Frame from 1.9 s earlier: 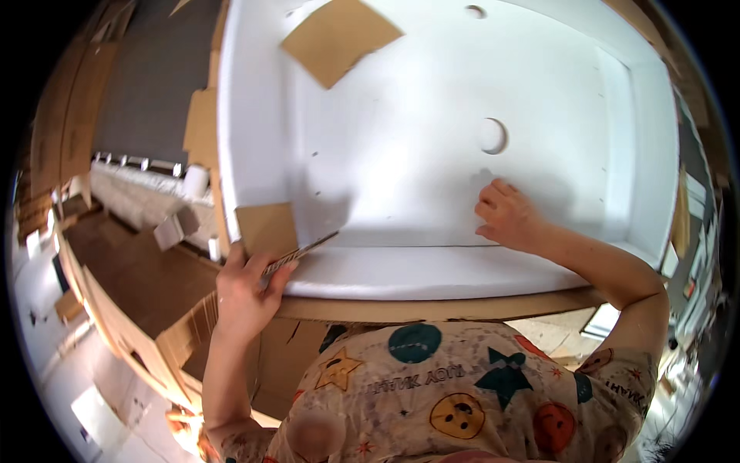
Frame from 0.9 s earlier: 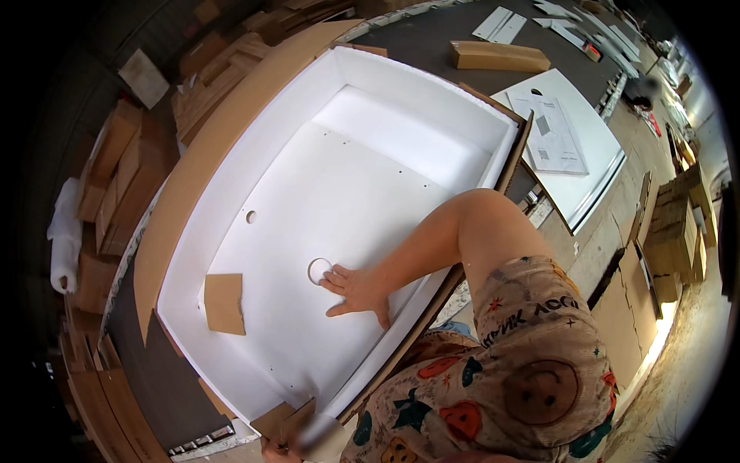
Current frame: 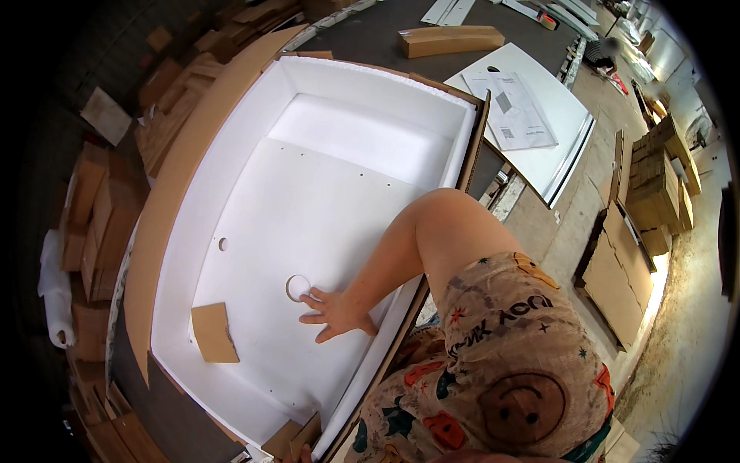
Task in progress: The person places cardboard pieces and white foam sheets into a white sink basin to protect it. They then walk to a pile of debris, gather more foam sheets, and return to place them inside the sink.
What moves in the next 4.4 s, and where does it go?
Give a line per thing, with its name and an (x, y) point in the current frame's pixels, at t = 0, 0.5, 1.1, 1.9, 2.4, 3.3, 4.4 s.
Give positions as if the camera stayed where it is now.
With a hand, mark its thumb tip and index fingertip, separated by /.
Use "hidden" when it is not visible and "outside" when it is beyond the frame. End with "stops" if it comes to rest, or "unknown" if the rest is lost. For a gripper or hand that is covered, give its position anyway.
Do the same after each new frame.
folded brown cardboard piece: (291, 438) (295, 445) (287, 447) (295, 447) (297, 448) outside (243, 414)
white panel with two round holes: (296, 264) (296, 264) (296, 264) (297, 285) (294, 294) (279, 310) (279, 310)
left hand: (308, 445)/(295, 442) (311, 452)/(299, 452) (303, 456)/(296, 462) (315, 462)/(302, 462) (317, 462)/(305, 461) outside (258, 408)/(254, 412)
right hand: (373, 332)/(321, 341) (377, 333)/(349, 341) (373, 331)/(372, 328) (323, 295)/(307, 287) (313, 304)/(315, 287) (305, 418)/(301, 418) (201, 394)/(197, 395)

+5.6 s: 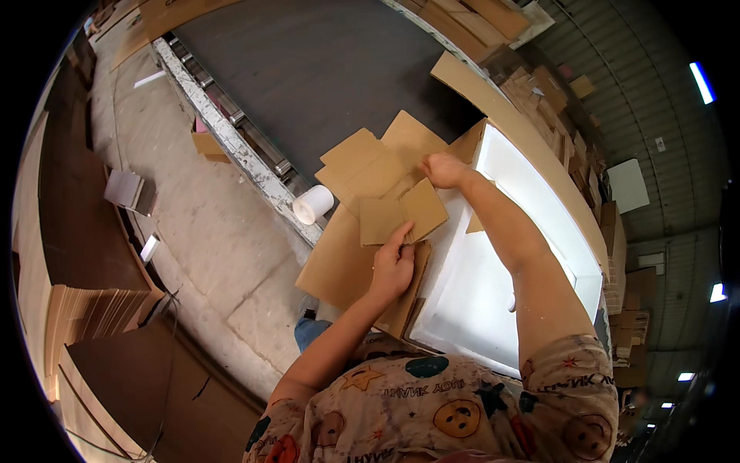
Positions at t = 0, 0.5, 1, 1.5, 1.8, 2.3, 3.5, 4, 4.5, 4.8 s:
folded brown cardboard piece: (404, 215) (398, 225) (405, 177) (441, 181) (460, 191) (459, 308) (426, 321) (459, 290) (468, 316) (471, 314)
left hand: (409, 246)/(409, 224) (404, 262)/(403, 236) (430, 234)/(402, 192) (440, 237)/(439, 191) (434, 247)/(460, 209) (441, 325)/(456, 316) (411, 329)/(413, 330) (452, 315)/(460, 302) (429, 343)/(467, 319) (428, 337)/(470, 316)
right hand: (423, 166)/(429, 169) (422, 158)/(427, 160) (459, 265)/(452, 259) (404, 347)/(385, 331) (437, 332)/(425, 320) (443, 339)/(436, 323) (488, 326)/(497, 299) (487, 312)/(495, 304) (491, 297)/(497, 299) (492, 295)/(495, 301)

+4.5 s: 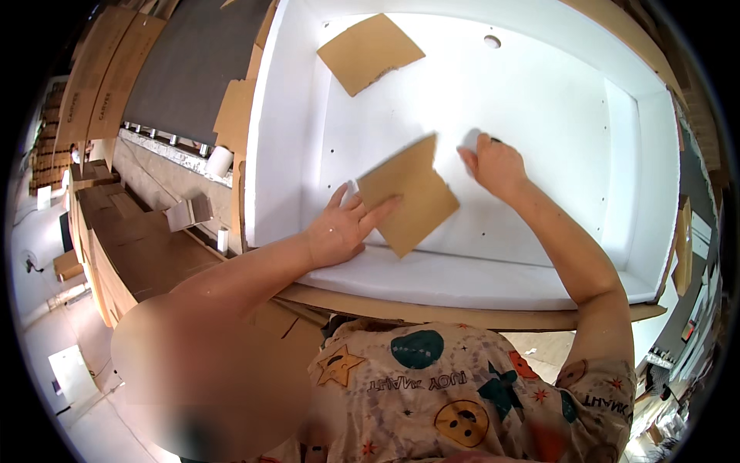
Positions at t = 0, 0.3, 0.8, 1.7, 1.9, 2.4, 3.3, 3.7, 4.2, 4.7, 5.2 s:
folded brown cardboard piece: (408, 194) (416, 190) (407, 181) (425, 195) (420, 186) (286, 189) (285, 220) (287, 220) (310, 158) (305, 154) (296, 147)
left hand: (360, 243)/(395, 200) (363, 234)/(402, 195) (362, 230)/(396, 191) (370, 223)/(410, 202) (367, 225)/(406, 196) (274, 215)/(276, 208) (260, 253)/(273, 232) (257, 256)/(272, 233) (309, 206)/(303, 170) (324, 203)/(302, 166) (313, 200)/(289, 167)
right hand: (466, 154)/(486, 154) (466, 152)/(484, 159) (468, 144)/(483, 158) (476, 143)/(487, 157) (474, 145)/(487, 158) (467, 147)/(484, 161) (472, 162)/(485, 170) (471, 164)/(487, 174) (600, 218)/(601, 239) (582, 229)/(584, 248) (614, 218)/(602, 226)

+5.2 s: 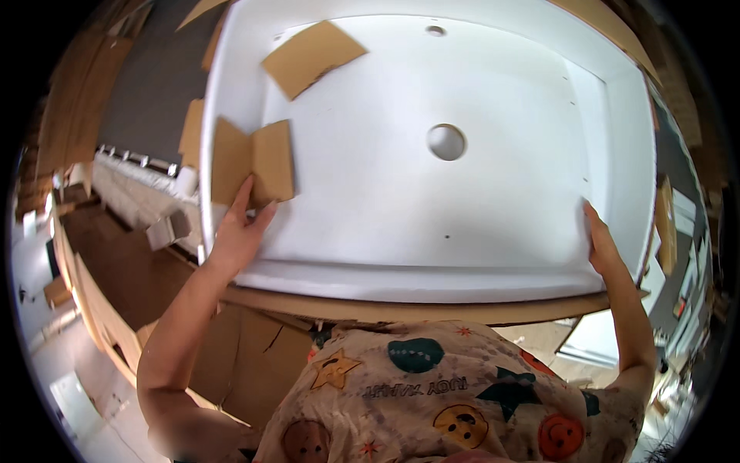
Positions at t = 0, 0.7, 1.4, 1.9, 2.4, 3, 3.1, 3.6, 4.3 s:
folded brown cardboard piece: (252, 162) (174, 274) (191, 271) (234, 251) (223, 244) (226, 236) stops
creased brown cardboard piece with torn edge: (313, 58) (313, 58) (313, 58) (313, 58) (313, 58) (313, 58) (313, 58) (315, 39) (249, 68)
white panel with two round holes: (428, 133) (416, 129) (417, 127) (419, 137) (409, 143) (406, 136) (408, 134) (406, 132) (404, 140)
left hand: (272, 213)/(249, 181) (178, 302)/(175, 285) (183, 301)/(187, 278) (242, 276)/(231, 261) (226, 236)/(196, 195) (224, 173)/(201, 130) (270, 133)/(255, 88) (306, 70)/(310, 44) (232, 49)/(232, 42)
right hand: (587, 206)/(576, 215) (604, 190)/(600, 199) (608, 190)/(601, 199) (587, 201)/(584, 209) (566, 211)/(573, 226) (557, 212)/(567, 232) (558, 210)/(569, 231) (556, 211)/(571, 230) (546, 239)/(561, 215)

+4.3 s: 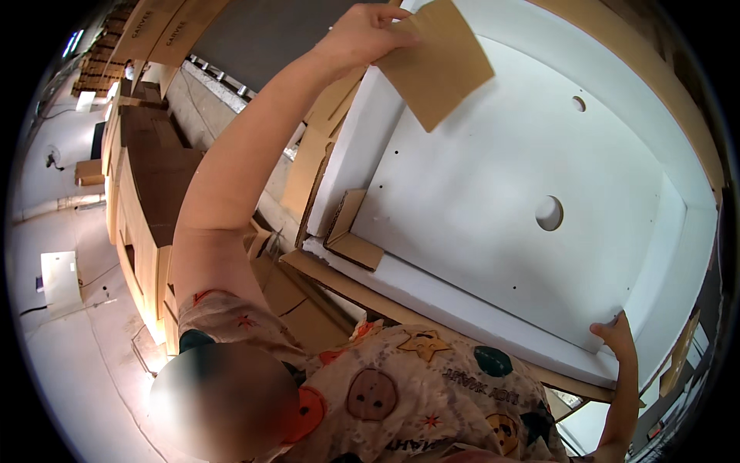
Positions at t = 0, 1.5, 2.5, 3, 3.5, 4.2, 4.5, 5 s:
creased brown cardboard piece with torn edge: (435, 64) (444, 11) (449, 11) (469, 79) stops
white panel with two round holes: (523, 194) (526, 185) (523, 186) (524, 185) (526, 185) (536, 180) (530, 182) (526, 180)
left hand: (426, 35)/(419, 24) outside outside (452, 46)/(449, 33) (453, 1)/outside outside outside (413, 109)/(452, 86)
right hand: (592, 329)/(610, 313) (578, 117)/(578, 112) (560, 105)/(568, 117) (561, 108)/(569, 117) (554, 104)/(568, 109) (572, 88)/(582, 108) stops

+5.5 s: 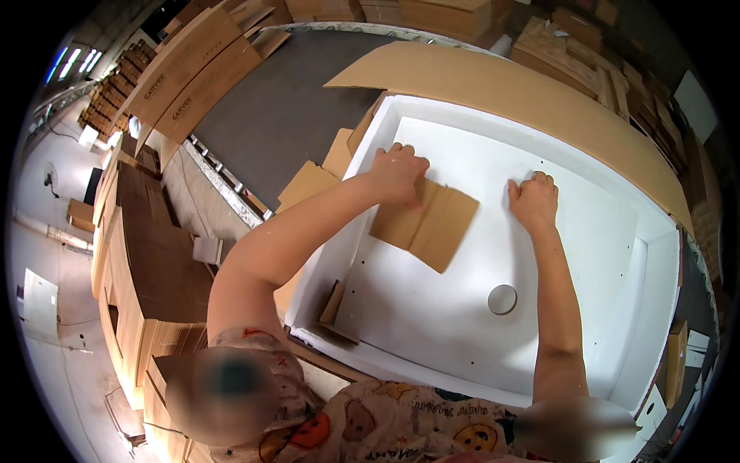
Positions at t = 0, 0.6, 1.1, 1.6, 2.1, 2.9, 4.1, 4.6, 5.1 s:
creased brown cardboard piece with torn edge: (424, 220) (388, 83) (396, 88) (398, 103) (404, 123) (411, 119) (401, 121) (403, 123) (402, 131)
left hand: (417, 203)/(416, 171) (368, 88)/(377, 66) (377, 71)/(382, 54) (387, 91)/(391, 81) (393, 113)/(394, 103) (396, 110)/(396, 100) (385, 118)/(383, 103) (386, 120)/(381, 96) (385, 127)/(382, 96)
right hand: (512, 185)/(524, 194) (516, 182)/(527, 191) (517, 183)/(528, 192) (513, 183)/(524, 191) (500, 197)/(513, 204) (502, 201)/(515, 207) (502, 201)/(515, 208) (499, 200)/(514, 208) (483, 195)/(500, 207)

